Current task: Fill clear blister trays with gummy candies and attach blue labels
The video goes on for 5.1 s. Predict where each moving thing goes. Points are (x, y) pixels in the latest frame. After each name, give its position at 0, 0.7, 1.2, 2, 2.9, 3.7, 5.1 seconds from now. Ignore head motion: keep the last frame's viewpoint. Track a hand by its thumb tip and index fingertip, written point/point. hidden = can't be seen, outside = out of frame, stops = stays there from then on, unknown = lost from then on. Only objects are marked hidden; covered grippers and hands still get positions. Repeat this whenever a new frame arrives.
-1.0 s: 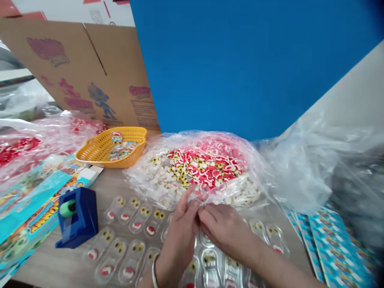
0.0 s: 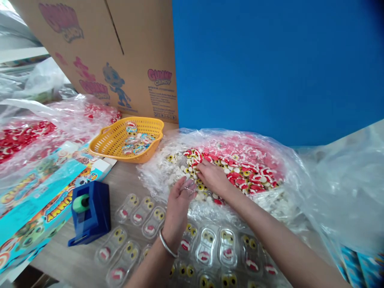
clear blister tray: (189, 188) (196, 192) (194, 190) (196, 192) (312, 276) (330, 281) outside
yellow gummy eyes: hidden (196, 182) (196, 183) (194, 184) (307, 257) (331, 270) outside
red gummy mouth: hidden hidden hidden (204, 170) outside outside outside
clear blister lid: hidden hidden hidden hidden hidden (324, 192) outside
left hand: (191, 185)/(186, 179) (196, 191)/(196, 181) (197, 185)/(194, 182) (195, 183)/(193, 181) outside/(352, 282) outside/(363, 278) unknown
right hand: (200, 173)/(198, 173) (201, 184)/(193, 180) (203, 186)/(199, 183) (207, 172)/(205, 170) outside (355, 209)/(346, 201) outside

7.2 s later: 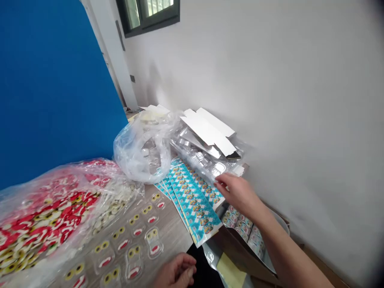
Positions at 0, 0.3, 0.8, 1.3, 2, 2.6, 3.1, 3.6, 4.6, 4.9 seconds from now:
sheet of blue labels: (193, 202) (191, 196) (185, 203) (188, 202) (189, 200) (191, 199) (195, 195) stops
blue label strip: hidden hidden hidden hidden (192, 244) (198, 233) (171, 246) (151, 252) (153, 242) (155, 242)
left hand: (197, 271)/(196, 266) (193, 248)/(190, 241) (184, 252)/(182, 253) (189, 253)/(185, 246) (187, 249)/(183, 236) (189, 255)/(198, 247) (161, 259)/(166, 258) (143, 253)/(143, 264) (145, 248)/(146, 247) (146, 246)/(147, 246)
right hand: (217, 184)/(214, 185) (204, 243)/(192, 228) (189, 260)/(184, 254) (191, 248)/(186, 246) (191, 249)/(188, 257) (201, 227)/(204, 232) (169, 280)/(160, 276) (156, 241)/(156, 241) (160, 235)/(159, 232) (160, 235)/(156, 228)

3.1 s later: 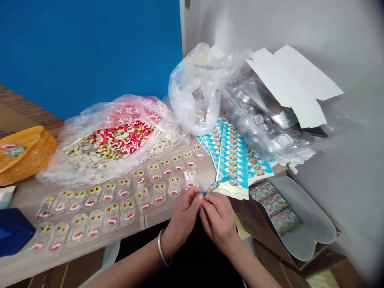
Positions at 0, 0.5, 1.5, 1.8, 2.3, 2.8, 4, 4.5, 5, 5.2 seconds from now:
gummy face blister pack: (191, 179) (191, 179) (191, 179) (191, 180) (199, 199) (201, 205) (182, 207) (171, 194) (176, 201) (178, 202)
blue label strip: (210, 189) (189, 185) (190, 179) (191, 180) (199, 198) (201, 203) (180, 205) (172, 193) (176, 200) (177, 201)
left hand: (201, 194)/(203, 195) (183, 183)/(182, 190) (183, 180)/(184, 180) (183, 179)/(184, 180) (193, 200)/(192, 200) (193, 200)/(191, 199) (178, 204)/(179, 201) (169, 193)/(167, 190) (174, 200)/(174, 196) (175, 201)/(174, 197)
right hand: (204, 210)/(198, 204) (194, 179)/(193, 180) (196, 177)/(195, 175) (195, 177)/(193, 171) (206, 197)/(203, 193) (206, 203)/(211, 201) (178, 205)/(179, 201) (192, 191)/(196, 181) (180, 200)/(180, 191) (179, 200)/(177, 191)

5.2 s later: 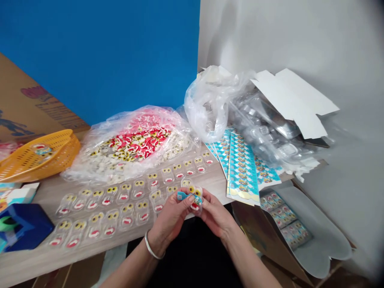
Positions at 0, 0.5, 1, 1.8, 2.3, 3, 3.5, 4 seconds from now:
gummy face blister pack: (196, 200) (190, 188) (206, 193) (210, 196) (196, 194) (178, 196) (107, 183) (21, 145)
blue label strip: (196, 199) (192, 187) (209, 192) (211, 195) (193, 192) (175, 195) (103, 181) (22, 144)
left hand: (195, 198)/(192, 195) (191, 188)/(185, 185) (203, 193)/(198, 188) (210, 194)/(204, 192) (188, 190)/(186, 189) (185, 192)/(185, 191) (124, 180)/(123, 179) (39, 144)/(40, 145)
right hand: (198, 197)/(194, 191) (295, 183)/(294, 178) (293, 167)/(290, 166) (213, 200)/(212, 196) (199, 193)/(201, 195) (186, 196)/(188, 198) unknown

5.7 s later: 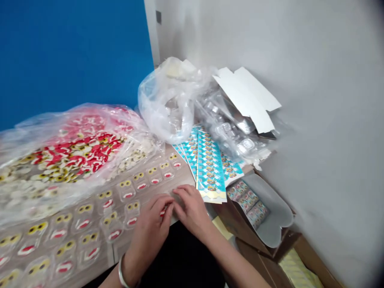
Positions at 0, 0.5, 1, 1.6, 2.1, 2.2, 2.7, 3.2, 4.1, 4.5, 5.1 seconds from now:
blue label strip: hidden (211, 188) (210, 186) (209, 188) (208, 188) (209, 188) (210, 187) (211, 187) (212, 186) (213, 184) (188, 194)
left hand: (171, 206)/(175, 201) (202, 191)/(199, 190) (204, 187)/(204, 191) (197, 189)/(199, 187) (202, 191)/(202, 195) (203, 192)/(204, 195) (207, 189)/(208, 191) (208, 188)/(208, 194) (209, 188)/(207, 193) (208, 195)/(213, 194) (186, 195)/(186, 201)
right hand: (175, 202)/(172, 193) (208, 192)/(204, 185) (208, 190)/(203, 189) (216, 180)/(214, 184) (207, 193)/(205, 192) (208, 193)/(204, 192) (211, 189)/(210, 192) (211, 191)/(207, 192) (212, 188)/(210, 192) (215, 184)/(214, 189) (189, 214)/(183, 208)

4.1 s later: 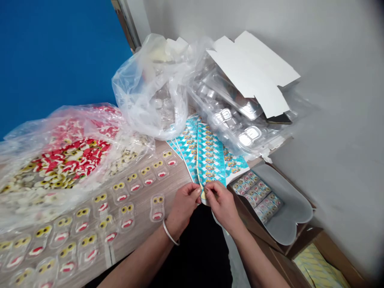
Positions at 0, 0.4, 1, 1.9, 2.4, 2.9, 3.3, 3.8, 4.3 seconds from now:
sheet of blue labels: (211, 157) (211, 157) (213, 165) stops
gummy face blister pack: (157, 208) (157, 208) (157, 208) (157, 208) (157, 209) (153, 238) (136, 255) (129, 258) (121, 232)
blue label strip: (209, 186) (210, 184) (176, 200) (154, 211) (158, 209) (151, 237) (136, 250) (127, 253) (119, 231)
left hand: (204, 189)/(202, 194) (203, 197)/(209, 195) (171, 203)/(174, 207) (146, 209)/(144, 210) (149, 206)/(149, 206) (145, 261)/(146, 258) (131, 254)/(138, 256) (119, 259)/(130, 261) (116, 235)/(122, 227)
right hand: (207, 189)/(205, 194) (211, 184)/(211, 189) (177, 223)/(167, 219) (159, 207)/(163, 209) (164, 204)/(162, 195) (160, 231)/(156, 224) (145, 247)/(150, 239) (127, 256)/(142, 249) (132, 220)/(138, 217)

